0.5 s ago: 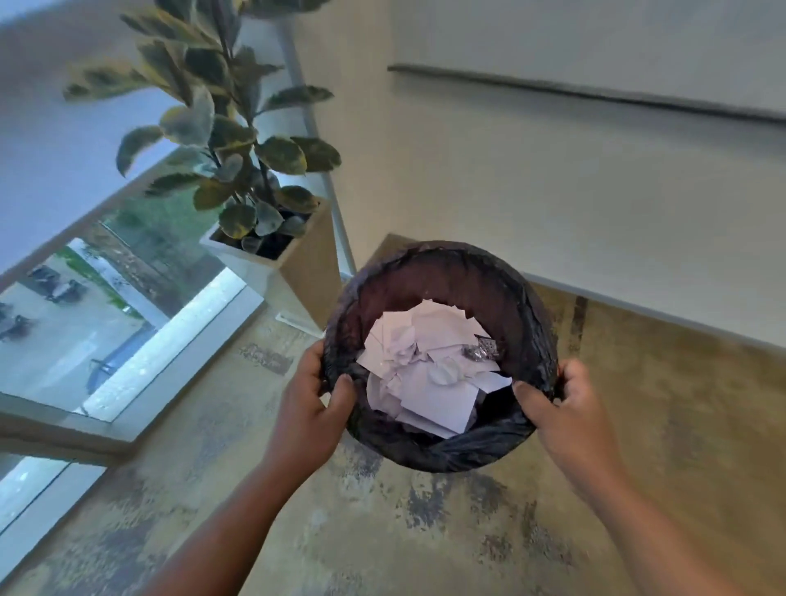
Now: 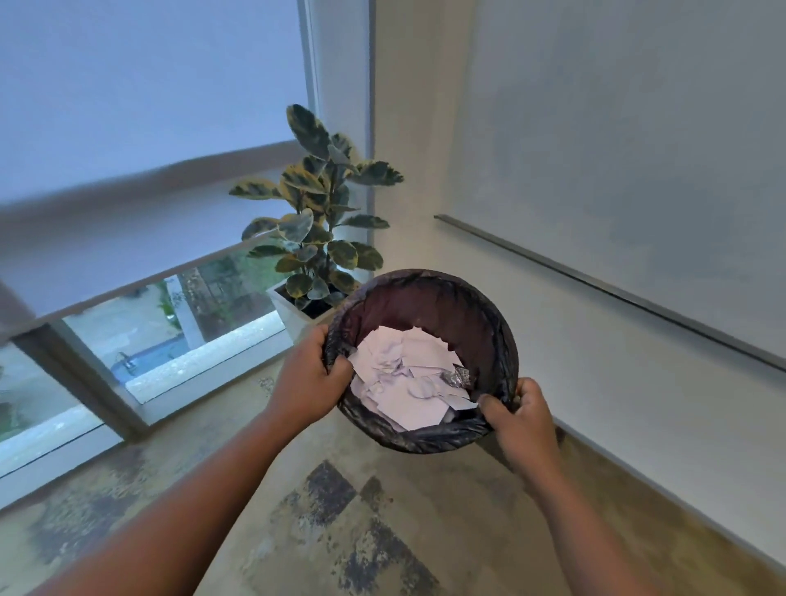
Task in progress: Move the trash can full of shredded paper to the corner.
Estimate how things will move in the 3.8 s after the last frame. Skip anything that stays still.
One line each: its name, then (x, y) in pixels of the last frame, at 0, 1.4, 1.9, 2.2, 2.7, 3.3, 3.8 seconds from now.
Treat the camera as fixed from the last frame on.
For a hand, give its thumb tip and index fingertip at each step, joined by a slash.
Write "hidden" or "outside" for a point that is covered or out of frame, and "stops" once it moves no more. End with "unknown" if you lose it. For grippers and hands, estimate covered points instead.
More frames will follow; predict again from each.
round trash can with black liner and paper scraps: (421, 360) (446, 258) (440, 256) (434, 254) (429, 293) (418, 312) (416, 311)
left hand: (345, 356)/(342, 341) (407, 247)/(405, 259) (405, 251)/(403, 259) (403, 249)/(400, 253) (406, 296)/(401, 300) (396, 323)/(394, 319) (394, 324)/(392, 318)
right hand: (481, 397)/(496, 396) (482, 264)/(490, 269) (475, 251)/(469, 258) (467, 257)/(463, 259) (455, 292)/(453, 293) (441, 314)/(439, 314) (439, 315)/(437, 313)

